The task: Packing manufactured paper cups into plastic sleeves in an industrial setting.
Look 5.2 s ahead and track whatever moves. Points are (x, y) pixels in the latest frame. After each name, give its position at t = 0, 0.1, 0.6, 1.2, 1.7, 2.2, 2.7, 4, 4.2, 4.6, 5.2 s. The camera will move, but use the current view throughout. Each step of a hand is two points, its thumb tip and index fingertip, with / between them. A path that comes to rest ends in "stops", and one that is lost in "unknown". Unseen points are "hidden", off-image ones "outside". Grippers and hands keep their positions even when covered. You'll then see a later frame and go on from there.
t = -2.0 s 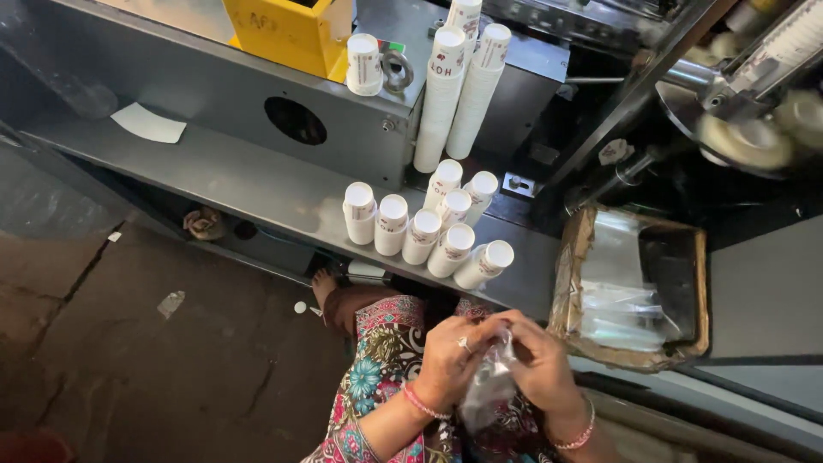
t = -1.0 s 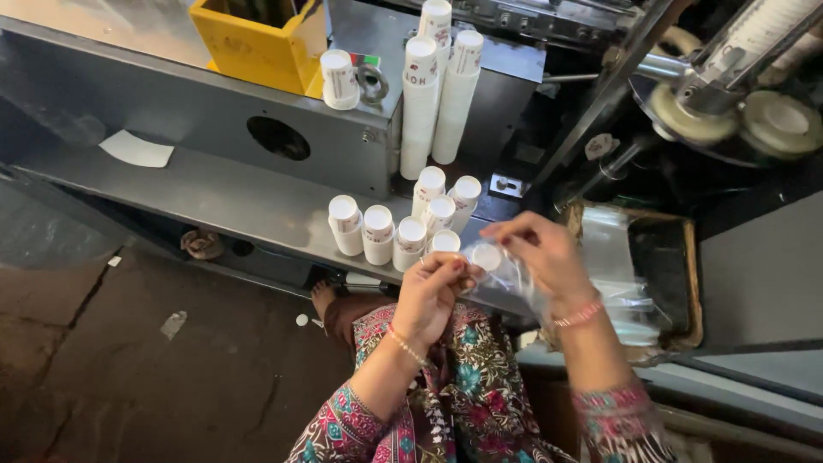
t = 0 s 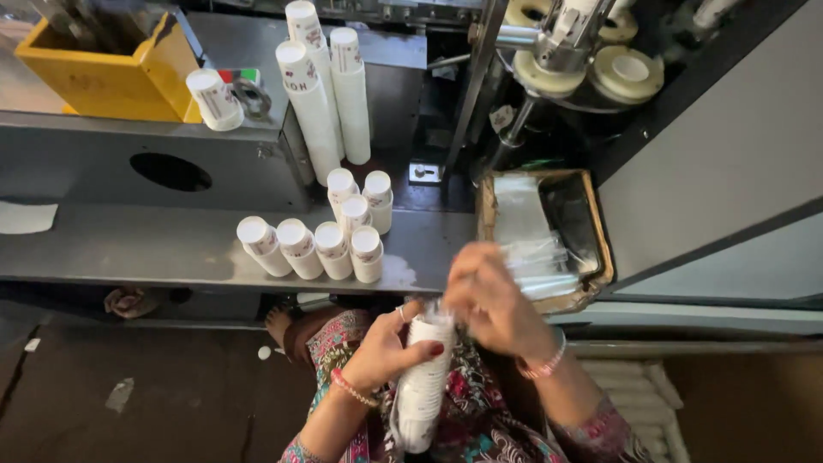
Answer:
short stack of paper cups: (378, 201) (378, 201) (378, 201) (378, 201) (378, 201) (388, 244) (389, 264) (422, 290) (436, 340) (445, 391) (411, 396)
clear plastic sleeve: hidden hidden hidden (503, 260) (409, 342) (410, 374) (418, 378) (443, 289) (443, 352) (447, 381) (415, 395)
left hand: (434, 344)/(438, 320) (442, 351)/(439, 332) (418, 318)/(421, 317) (410, 302)/(414, 301) (387, 306)/(377, 314) (401, 352)/(391, 350) (407, 340)/(413, 317) (397, 297)/(399, 295) (403, 301)/(404, 295) (398, 293)/(403, 290) (440, 367)/(428, 349)
right hand: (444, 310)/(448, 300) (444, 352)/(452, 333) (529, 251)/(530, 250) (511, 248)/(510, 247) (418, 302)/(414, 305) (399, 239)/(403, 224) (416, 346)/(405, 321) (429, 277)/(427, 264) (429, 279)/(429, 275) (427, 360)/(417, 351) (437, 392)/(459, 365)

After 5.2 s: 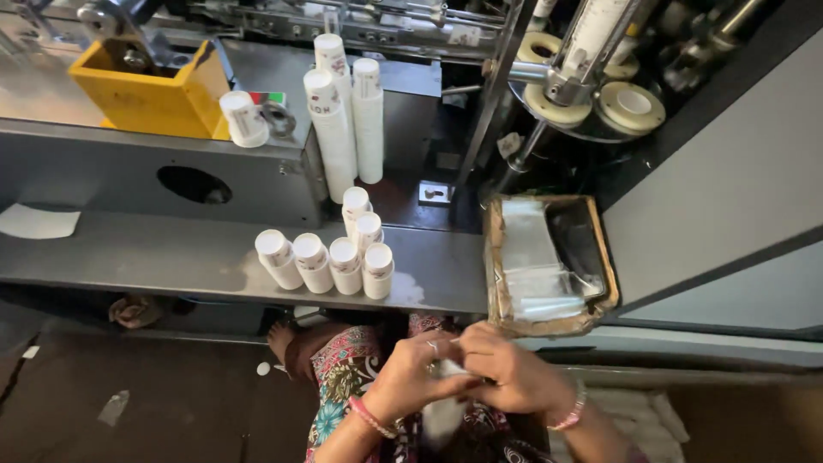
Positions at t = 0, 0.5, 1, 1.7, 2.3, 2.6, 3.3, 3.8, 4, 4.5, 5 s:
short stack of paper cups: (369, 231) (369, 231) (369, 231) (369, 231) (369, 231) (369, 231) (422, 284) (409, 283) (409, 283) (409, 283) (437, 307)
clear plastic sleeve: hidden hidden (540, 298) (459, 360) (448, 341) (433, 364) (444, 382) (444, 396) (433, 407) (437, 413) (470, 259)
clear plastic sleeve: hidden hidden hidden hidden (378, 391) (393, 401) (394, 431) hidden hidden hidden (434, 380)
left hand: (466, 382)/(454, 364) (451, 331)/(454, 329) (534, 286)/(535, 271) (439, 325)/(434, 321) (375, 320)/(384, 322) (409, 332)/(408, 337) (414, 362)/(422, 358) (416, 352)/(429, 326) (407, 340)/(413, 327) (440, 365)/(434, 363) (413, 316)/(416, 317)
right hand: (465, 407)/(486, 380) (524, 261)/(527, 251) (550, 285)/(555, 279) (473, 347)/(480, 342) (462, 354)/(473, 353) (440, 345)/(447, 343) (440, 282)/(448, 268) (432, 369)/(430, 358) (447, 354)/(449, 360) (438, 323)/(440, 326) (448, 277)/(449, 274)

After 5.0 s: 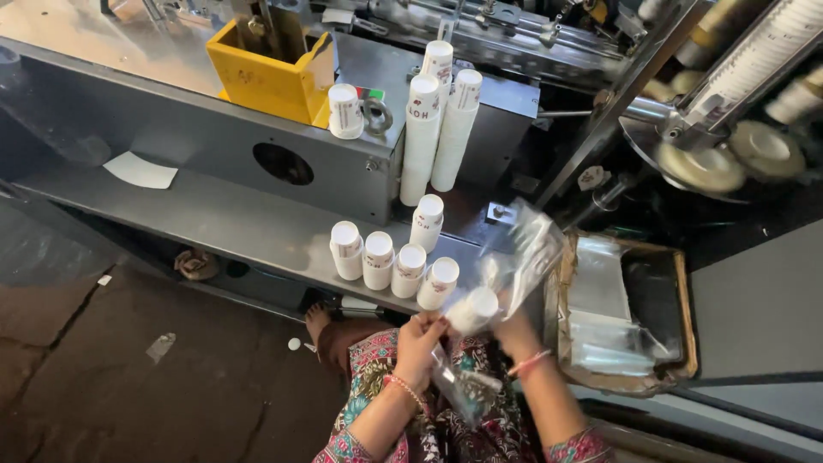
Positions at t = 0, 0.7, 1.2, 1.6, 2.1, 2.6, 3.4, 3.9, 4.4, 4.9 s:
short stack of paper cups: (471, 311) (497, 413) (622, 453) hidden hidden hidden hidden hidden hidden hidden
short stack of paper cups: (426, 223) (426, 223) (426, 223) (426, 223) (470, 267) (452, 296) (452, 296) (452, 296) (464, 321) (463, 382)
clear plastic sleeve: (509, 268) (496, 406) (622, 453) hidden hidden hidden hidden hidden hidden hidden
clear plastic sleeve: (459, 386) (453, 406) (448, 426) (440, 419) (440, 417) (456, 409) (477, 417) (484, 428) (506, 332) (459, 401)
left hand: (444, 318)/(447, 319) (490, 377)/(495, 359) (492, 369)/(485, 363) (472, 359)/(462, 358) (463, 357)/(452, 358) (448, 332)/(446, 340) (441, 366)/(447, 357) (460, 409)/(454, 404) (439, 319)/(440, 317) (452, 323)/(452, 312)
right hand: (485, 283)/(486, 280) (502, 346)/(503, 339) (598, 419)/(605, 403) (466, 262)/(468, 252) (472, 270)/(484, 249) (455, 383)/(455, 360) (475, 379)/(473, 384) (454, 356)/(457, 360) (473, 296)/(469, 295) (469, 319)/(466, 314)

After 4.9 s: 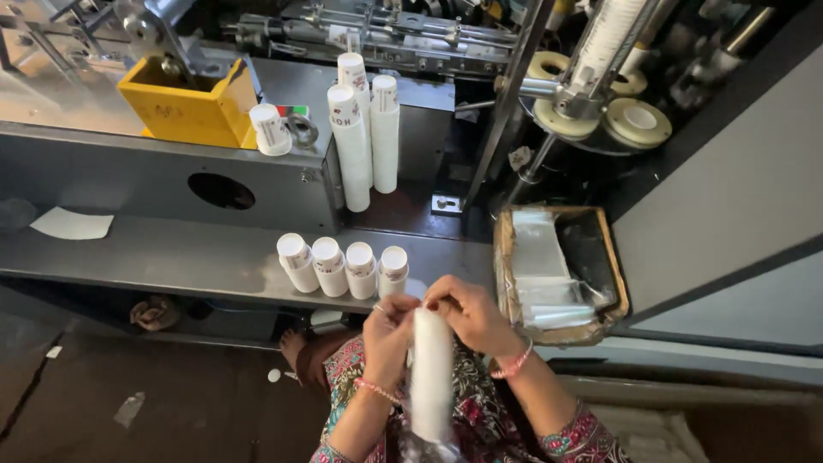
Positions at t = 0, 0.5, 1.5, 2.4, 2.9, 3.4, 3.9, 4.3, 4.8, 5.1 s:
short stack of paper cups: (431, 373) (437, 398) hidden hidden hidden hidden hidden hidden hidden hidden
short stack of paper cups: (392, 270) (392, 270) (392, 270) (392, 270) (392, 270) (392, 270) (392, 270) (392, 270) (380, 275) (378, 357)
clear plastic sleeve: hidden hidden hidden (579, 288) (568, 291) (507, 343) (488, 375) (499, 386) (419, 223) (382, 371)
left hand: (418, 319)/(416, 309) (454, 371)/(453, 344) (468, 304)/(471, 310) (522, 297)/(528, 292) (526, 303)/(515, 284) (481, 304)/(482, 309) (424, 327)/(430, 311) (445, 364)/(438, 364) (358, 291)/(363, 291) (356, 329)/(355, 327)
right hand: (432, 312)/(428, 307) (463, 326)/(466, 320) (514, 273)/(515, 267) (589, 295)/(587, 295) (602, 294)/(597, 288) (533, 335)/(525, 336) (458, 339)/(453, 337) (428, 329)/(431, 331) (391, 264)/(387, 258) (375, 307)/(371, 304)

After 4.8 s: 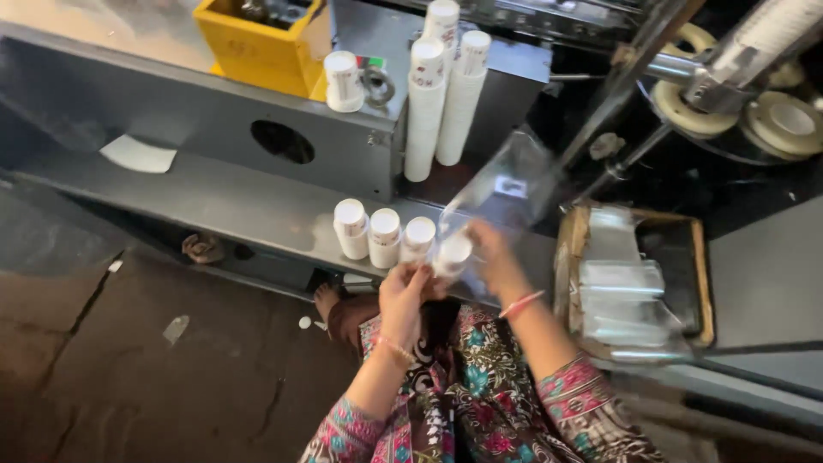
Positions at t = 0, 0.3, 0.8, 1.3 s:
short stack of paper cups: (451, 256) (438, 339) (487, 390) (684, 457)
clear plastic sleeve: (499, 206) (440, 352) (484, 392) (684, 457)
left hand: (425, 268)/(430, 269) (417, 304)/(416, 303) (500, 360)/(502, 331) (499, 324)/(503, 323)
right hand: (462, 245)/(458, 238) (440, 287)/(437, 283) (522, 306)/(526, 303) (639, 379)/(645, 373)

